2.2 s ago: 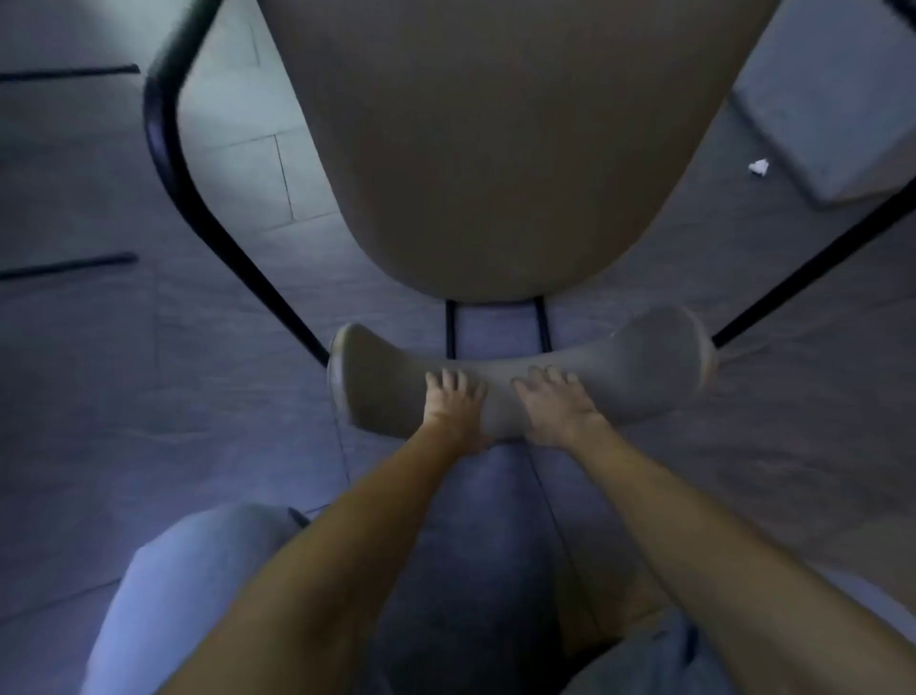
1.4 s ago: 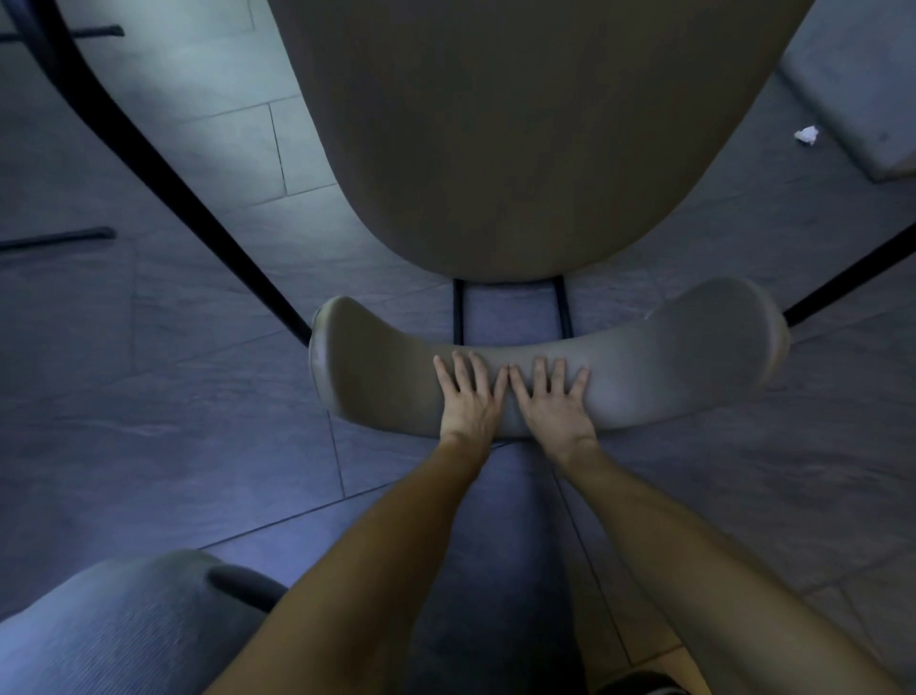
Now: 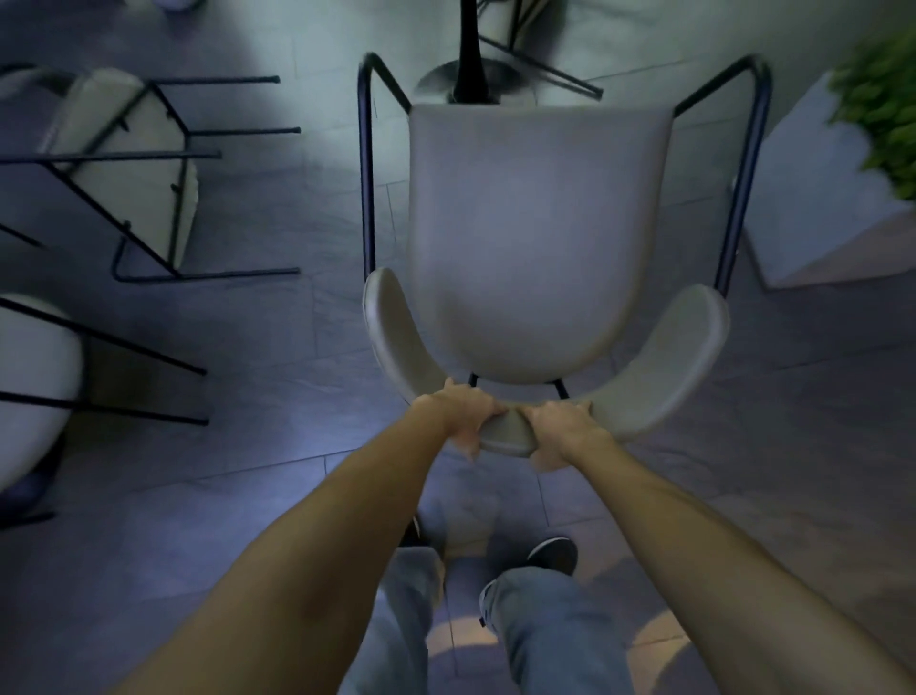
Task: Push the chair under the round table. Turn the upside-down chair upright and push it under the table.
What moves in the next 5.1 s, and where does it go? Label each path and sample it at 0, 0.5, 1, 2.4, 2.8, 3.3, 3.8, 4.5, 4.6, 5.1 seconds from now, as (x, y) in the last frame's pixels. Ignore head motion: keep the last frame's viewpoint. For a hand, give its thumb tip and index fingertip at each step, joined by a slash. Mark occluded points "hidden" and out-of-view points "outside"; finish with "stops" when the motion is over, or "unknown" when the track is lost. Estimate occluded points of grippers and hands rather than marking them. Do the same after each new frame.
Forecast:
beige padded armchair with black metal frame: (537, 272) (514, 226) (511, 196) (492, 124) (486, 107) (492, 98) (495, 70) (456, 105) stops
left hand: (474, 458)/(501, 414) (509, 335)/(526, 305) (493, 246)/(502, 224) (501, 94)/(503, 77) (476, 68)/(477, 55) (469, 55)/(474, 39) (453, 7)/(439, 0) outside outside outside
right hand: (540, 456)/(529, 420) (578, 338)/(559, 316) (572, 248)/(555, 228) (548, 93)/(533, 89) (523, 71)/(510, 65) (519, 57)/(507, 47) (463, 5)/outside outside outside outside

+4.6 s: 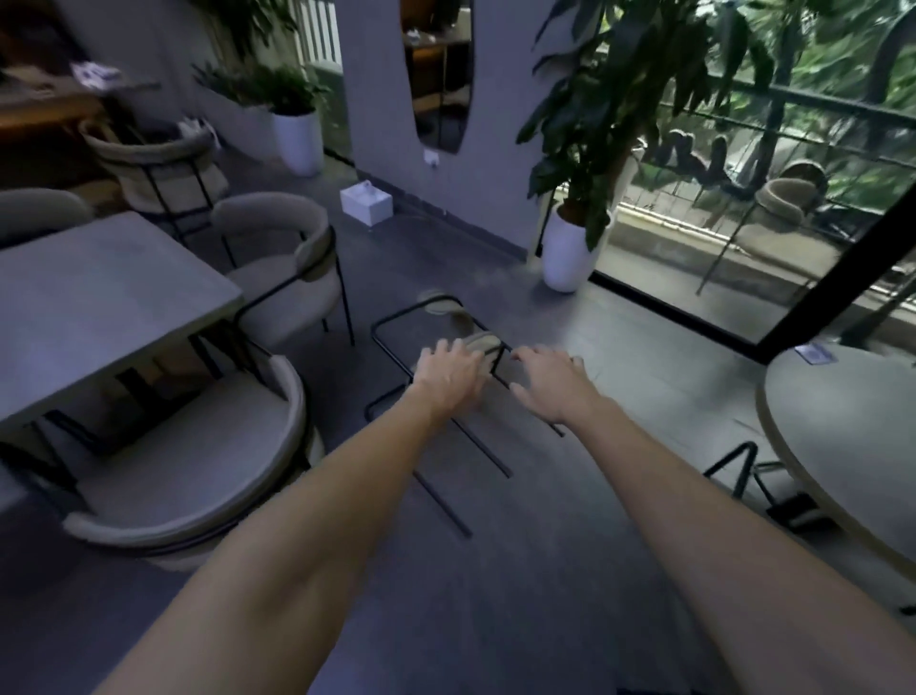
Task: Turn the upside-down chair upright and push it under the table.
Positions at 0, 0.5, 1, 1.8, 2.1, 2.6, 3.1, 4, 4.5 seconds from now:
beige padded armchair with black metal frame: (447, 375) (447, 375) (447, 375) (447, 375) (447, 375) (459, 371) (476, 365) (564, 383) (592, 376)
left hand: (487, 372)/(473, 357) (439, 313)/(424, 308) (442, 279)/(427, 281) (426, 272)/(411, 277) (432, 292)/(415, 295) (430, 300)/(422, 315) (466, 296)/(456, 309) (593, 322)/(578, 328) (626, 343)/(607, 344)
right hand: (512, 382)/(516, 353) (475, 323)/(474, 304) (473, 273)/(467, 261) (437, 273)/(429, 267) (435, 298)/(420, 287) (444, 304)/(427, 297) (474, 289)/(458, 285) (611, 321)/(595, 301) (648, 355)/(652, 331)

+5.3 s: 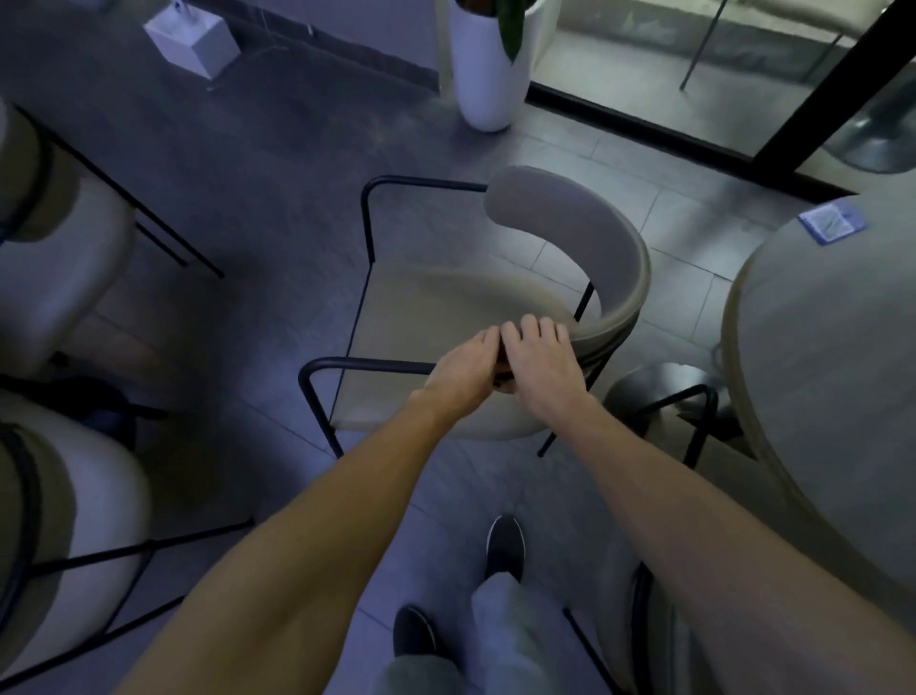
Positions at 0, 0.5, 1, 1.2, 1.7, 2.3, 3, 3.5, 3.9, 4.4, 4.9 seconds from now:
beige padded armchair with black metal frame: (472, 330) (443, 357) (436, 363) (436, 372) (439, 376) (447, 328) (447, 285) (492, 238) (547, 205) (576, 177) (576, 180)
left hand: (489, 373)/(499, 345) (420, 449)/(442, 418) (416, 478)/(441, 436) (428, 504)/(441, 464) (471, 522)/(489, 464) (409, 419)/(418, 393) (432, 373)/(447, 349) (412, 285)/(433, 277) (460, 211)/(479, 205) (491, 153)/(511, 155) (487, 126)/(503, 139)
right hand: (519, 388)/(516, 348) (453, 460)/(460, 428) (461, 472)/(465, 443) (460, 487)/(463, 466) (567, 447)/(550, 431) (478, 417)/(495, 400) (515, 357)/(517, 341) (484, 313)/(497, 304) (515, 252)/(530, 250) (525, 200)/(542, 203) (501, 174)/(513, 184)

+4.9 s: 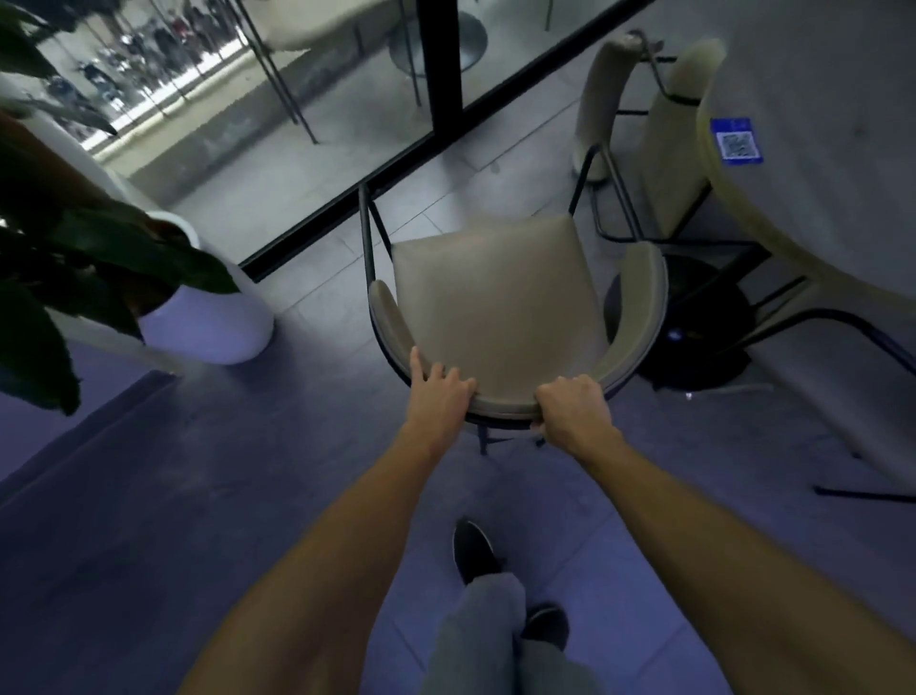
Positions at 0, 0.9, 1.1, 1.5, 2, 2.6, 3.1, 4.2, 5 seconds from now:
beige padded armchair with black metal frame: (504, 315) (553, 357) (558, 359) (578, 346) (583, 318) (591, 322) (589, 327) (593, 355) (593, 355)
left hand: (451, 400)/(467, 385) (406, 397)/(438, 393) (395, 358)/(429, 360) (424, 307)/(448, 304) (444, 233)/(474, 224) (462, 171)/(489, 182) (462, 163)/(485, 177) (513, 23)/(531, 17) outside
right hand: (535, 415)/(550, 404) (476, 463)/(485, 460) (452, 436)/(455, 437) (490, 406)/(503, 398) (490, 326)/(517, 330) (478, 271)/(506, 285) (472, 265)/(498, 280) (502, 15)/(534, 26) outside

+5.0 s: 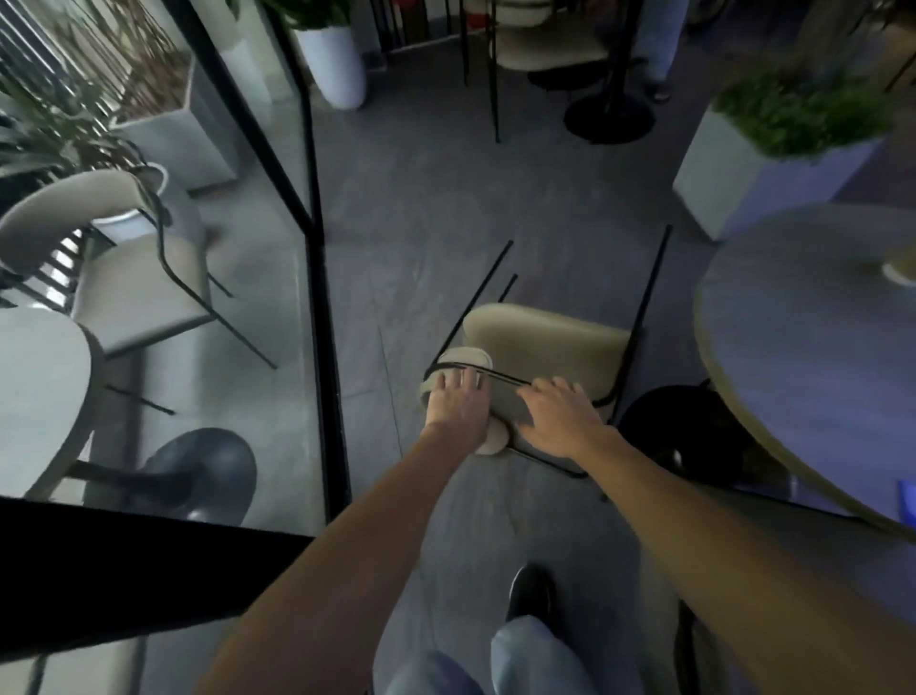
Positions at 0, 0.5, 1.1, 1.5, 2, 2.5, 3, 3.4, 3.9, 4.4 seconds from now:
beige padded armchair with black metal frame: (537, 365) (537, 365) (538, 363) (538, 356) (541, 340) (546, 301) (552, 265) (564, 241) (576, 217) (581, 201)
left hand: (482, 414)/(480, 382) (448, 397)/(447, 350) (446, 382)/(452, 352) (447, 376)/(452, 341) (445, 343)/(453, 314) (458, 263)/(466, 246) (481, 189)/(487, 183) (526, 125)/(531, 119) (563, 87)/(574, 72) (569, 81)/(591, 56)
right hand: (517, 423)/(523, 397) (461, 392)/(459, 357) (460, 376)/(462, 364) (466, 367)/(462, 348) (470, 341)/(461, 313) (481, 260)/(475, 239) (509, 182)/(500, 176) (549, 120)/(539, 111) (573, 94)/(580, 76) (583, 86)/(595, 66)

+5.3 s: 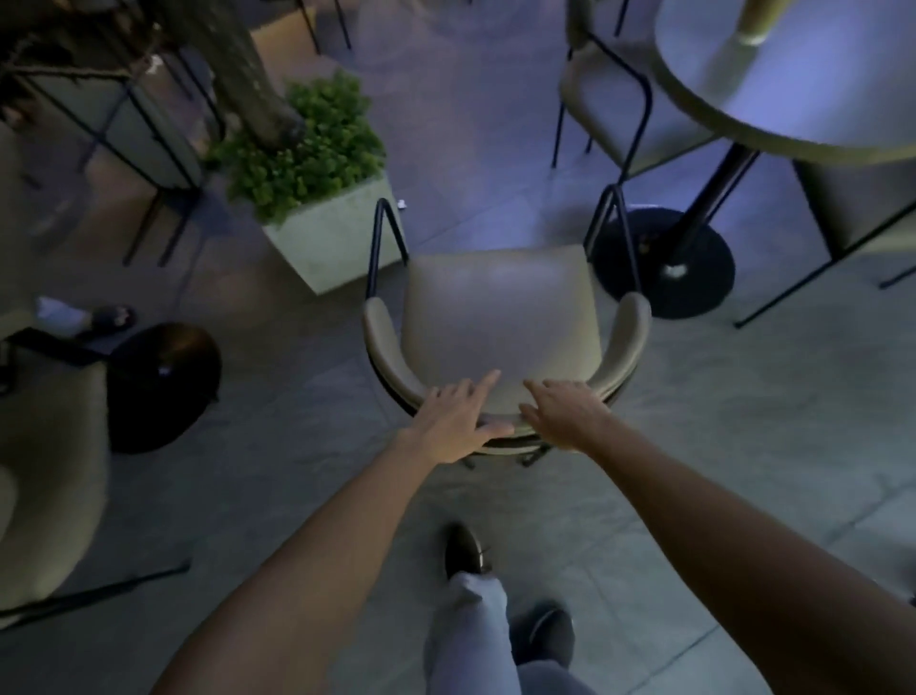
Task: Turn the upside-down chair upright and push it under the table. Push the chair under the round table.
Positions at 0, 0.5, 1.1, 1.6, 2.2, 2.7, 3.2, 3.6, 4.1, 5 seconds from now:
beige padded armchair with black metal frame: (501, 332) (497, 329) (547, 353) (578, 346) (633, 303) (664, 271) (678, 265) (677, 262) (657, 249) (657, 249)
left hand: (511, 429)/(495, 371) (477, 439)/(486, 409) (477, 439)/(503, 421) (497, 399)/(527, 390) (560, 330)/(591, 323) (611, 295)/(633, 289) (635, 292)/(658, 283) (652, 304)/(655, 283) (817, 235)/(818, 198) outside
right hand: (520, 407)/(528, 396) (504, 442)/(533, 417) (504, 455)/(540, 448) (555, 439)/(572, 424) (616, 369)/(627, 361) (668, 330)/(671, 318) (703, 320)/(700, 308) (690, 322)/(701, 303) (807, 241)/(865, 199) outside

